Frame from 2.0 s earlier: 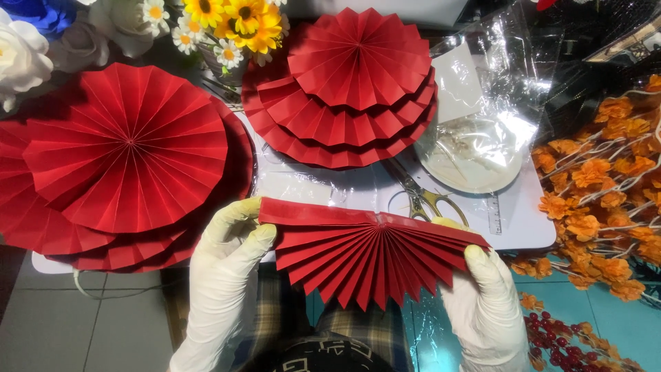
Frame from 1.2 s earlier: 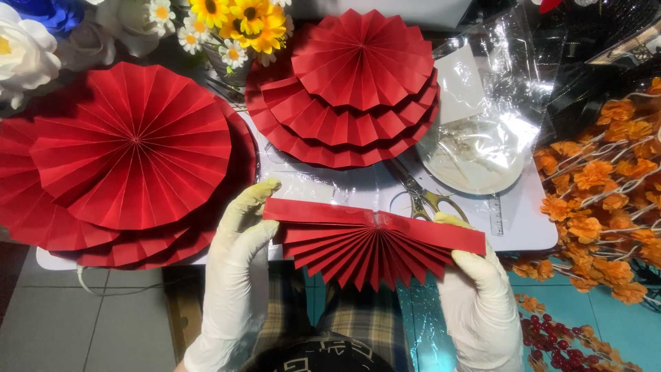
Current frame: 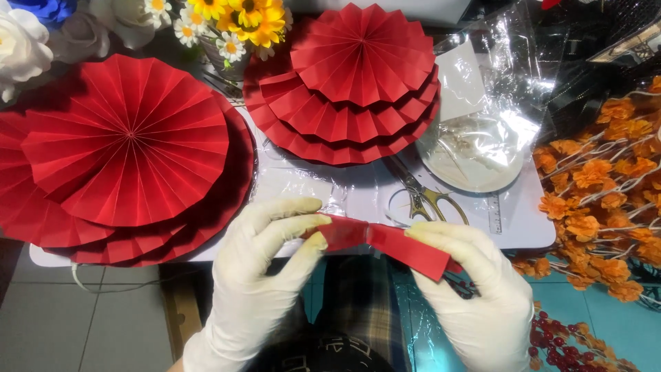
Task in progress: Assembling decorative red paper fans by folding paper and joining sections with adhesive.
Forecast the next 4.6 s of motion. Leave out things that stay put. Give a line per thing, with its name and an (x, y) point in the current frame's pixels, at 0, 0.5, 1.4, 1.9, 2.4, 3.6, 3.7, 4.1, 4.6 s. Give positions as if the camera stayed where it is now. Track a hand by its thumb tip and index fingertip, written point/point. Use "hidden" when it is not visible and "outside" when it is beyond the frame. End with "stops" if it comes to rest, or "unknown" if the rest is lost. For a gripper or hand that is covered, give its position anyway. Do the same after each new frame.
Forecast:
red pleated paper fan: (370, 236) (382, 256) (392, 264) (373, 260) (384, 265) (338, 248) (338, 250) stops
left hand: (324, 235)/(320, 218) (371, 264)/(369, 245) (383, 272)/(384, 248) (376, 270)/(386, 286) (385, 274)/(393, 272) (371, 267)/(358, 259) (365, 265)/(366, 263) (367, 265)/(369, 269) (263, 264)/(169, 187)
right hand: (408, 256)/(414, 235) (387, 257)/(387, 238) (384, 259)/(390, 252) (397, 260)/(393, 259) (401, 262)/(399, 249) (404, 279)/(411, 270) (405, 282)/(413, 270) (382, 286)/(393, 264) (423, 269)/(425, 259)

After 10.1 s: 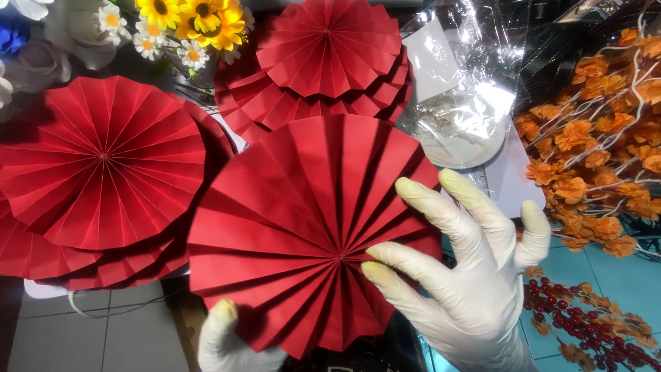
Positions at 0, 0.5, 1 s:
right hand: (366, 258)/(374, 249) (381, 263)/(387, 255) (402, 261)/(408, 259)

